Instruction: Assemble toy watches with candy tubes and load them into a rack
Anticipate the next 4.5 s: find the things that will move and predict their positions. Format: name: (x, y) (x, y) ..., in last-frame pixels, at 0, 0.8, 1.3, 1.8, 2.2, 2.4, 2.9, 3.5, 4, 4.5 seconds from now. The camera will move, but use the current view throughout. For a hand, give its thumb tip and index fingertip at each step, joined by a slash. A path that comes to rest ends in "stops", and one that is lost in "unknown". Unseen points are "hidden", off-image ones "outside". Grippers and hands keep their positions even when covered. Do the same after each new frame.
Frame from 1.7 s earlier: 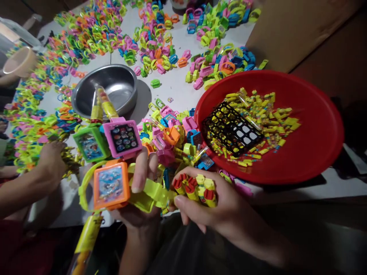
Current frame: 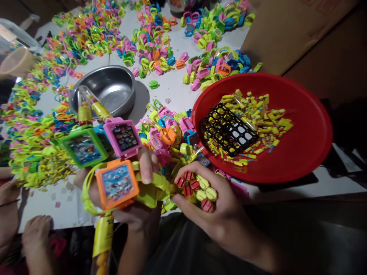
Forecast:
bunch of candy tubes with red and yellow caps: (196, 189) (194, 191) (196, 153) (178, 169) (195, 176) (197, 153) (173, 177) (201, 136) (192, 158) (181, 166)
orange toy watch: (117, 184) (108, 169) (104, 162) (132, 156) (124, 162) (110, 162) (130, 163) (148, 193) (158, 189) (164, 188)
green toy watch: (85, 147) (70, 149) (63, 150) (102, 145) (99, 139) (80, 141) (96, 142) (142, 168) (150, 165) (159, 162)
pink toy watch: (123, 137) (101, 136) (87, 136) hidden hidden hidden hidden (160, 156) (171, 150) (170, 146)
yellow toy watch: (153, 190) (157, 183) (160, 142) hidden hidden hidden hidden hidden hidden hidden
yellow toy watch: (91, 191) (96, 178) (99, 172) (139, 165) (161, 167) (164, 138) (150, 137) hidden hidden hidden
yellow toy watch: hidden hidden hidden (83, 156) (79, 150) (58, 154) (79, 158) (117, 168) (132, 166) (139, 169)
right hand: (171, 198)/(177, 187) (168, 192)/(176, 186) (180, 154)/(185, 146) (150, 179)/(159, 165) (164, 176)/(171, 171) (180, 153)/(184, 147) (145, 186)/(155, 170) (164, 145)/(174, 130) (161, 154)/(166, 134) (169, 158)/(162, 134)

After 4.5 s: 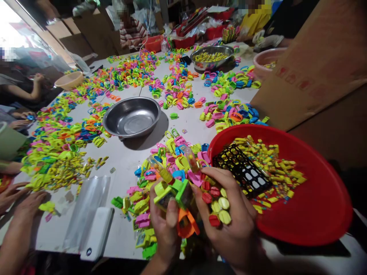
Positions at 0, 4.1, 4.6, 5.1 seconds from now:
bunch of candy tubes with red and yellow caps: (216, 204) hidden hidden (237, 210)
orange toy watch: (187, 222) (165, 210) (166, 211) (160, 223)
yellow toy watch: (164, 196) (154, 180) (158, 179) (155, 188)
left hand: (171, 193)/(163, 183) (158, 178)/(157, 165) (163, 179)/(159, 171) (160, 192)/(148, 179)

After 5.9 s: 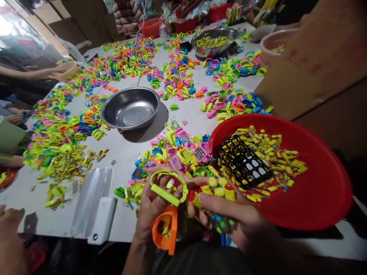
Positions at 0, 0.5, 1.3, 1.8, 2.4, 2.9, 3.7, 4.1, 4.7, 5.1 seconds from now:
bunch of candy tubes with red and yellow caps: (212, 196) (221, 210) (223, 198) (224, 179) (209, 192) (213, 198) (213, 197) (218, 191) (217, 191) (218, 188)
orange toy watch: (165, 230) (168, 231) (158, 197) (154, 182) (163, 179) (170, 192) (176, 196) (184, 175) (192, 158) (195, 161)
yellow toy watch: (169, 188) (171, 184) (176, 182) (184, 166) (186, 163) (186, 163) (186, 163) hidden hidden hidden
yellow toy watch: hidden hidden hidden (157, 208) (170, 213) (168, 213) (164, 214) (157, 195) (151, 178) (161, 171)
left hand: (165, 192)/(166, 164) (162, 184)/(163, 168) unknown
right hand: (198, 192)/(183, 185) (196, 202)/(187, 181) (201, 188)/(194, 184) (209, 169)/(206, 157) (187, 198)/(188, 186) (191, 199)/(186, 194) (192, 206)/(184, 191) (194, 185)/(193, 178) (214, 191)/(198, 165) (209, 186)/(202, 173)

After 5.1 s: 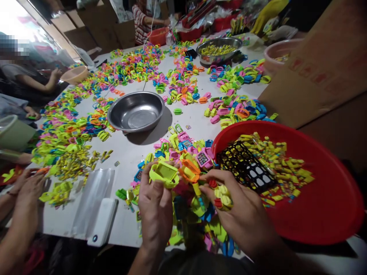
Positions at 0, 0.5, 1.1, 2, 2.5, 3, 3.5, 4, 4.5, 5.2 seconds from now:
bunch of candy tubes with red and yellow caps: (221, 194) (224, 202) (225, 204) (244, 195) (259, 188) (270, 183) (271, 183) (273, 194) (260, 185) (240, 201)
yellow toy watch: (164, 174) (178, 196) (181, 204) (190, 175) (190, 175) (190, 175) (190, 175) (190, 175) hidden hidden
green toy watch: hidden hidden hidden hidden hidden hidden hidden (178, 119) (197, 136) (200, 183)
yellow toy watch: hidden hidden hidden hidden hidden hidden hidden hidden (184, 131) (183, 174)
left hand: (158, 178)/(153, 165) (179, 209)/(164, 186) (181, 219)/(166, 194) (188, 183)/(179, 149) (243, 237)/(303, 224) (173, 136)/(172, 132) (181, 130)/(181, 125) (181, 120)/(179, 120) (196, 148)/(195, 141) (220, 198)/(206, 179)
right hand: (212, 192)/(205, 177) (202, 199)/(193, 191) (210, 210)/(187, 196) (220, 193)/(205, 170) unknown

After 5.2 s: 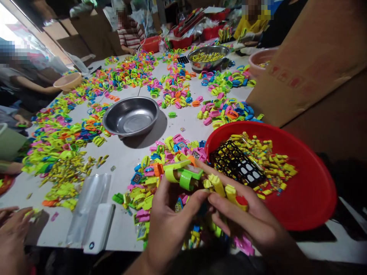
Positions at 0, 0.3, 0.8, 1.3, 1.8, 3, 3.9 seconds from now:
bunch of candy tubes with red and yellow caps: (227, 192) (231, 195) (228, 195) (227, 193) (226, 190) (230, 174) (231, 186)
green toy watch: (190, 177) (192, 181) (191, 179) (178, 166) (188, 188) (186, 164) hidden
yellow toy watch: (175, 170) (177, 172) (178, 172) (163, 165) (169, 178) (166, 167) (193, 170)
left hand: (207, 189)/(195, 174) (205, 192)/(198, 178) (205, 190)/(197, 177) (172, 170)/(177, 169) (180, 196)/(175, 191) (168, 172)/(170, 182) (185, 176)/(191, 186)

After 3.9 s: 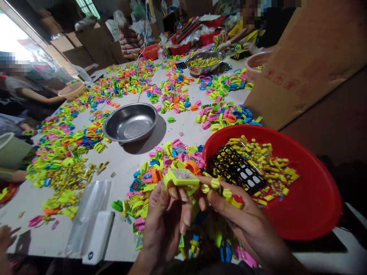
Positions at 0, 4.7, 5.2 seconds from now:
bunch of candy tubes with red and yellow caps: (224, 196) (232, 181) (232, 220)
bunch of green, yellow and pink toy watches: hidden (160, 152) (159, 169)
left hand: (173, 187)/(180, 197) (176, 162)/(171, 146) unknown
right hand: (206, 189)/(194, 178) (211, 169)/(203, 164) (202, 210)/(192, 194)

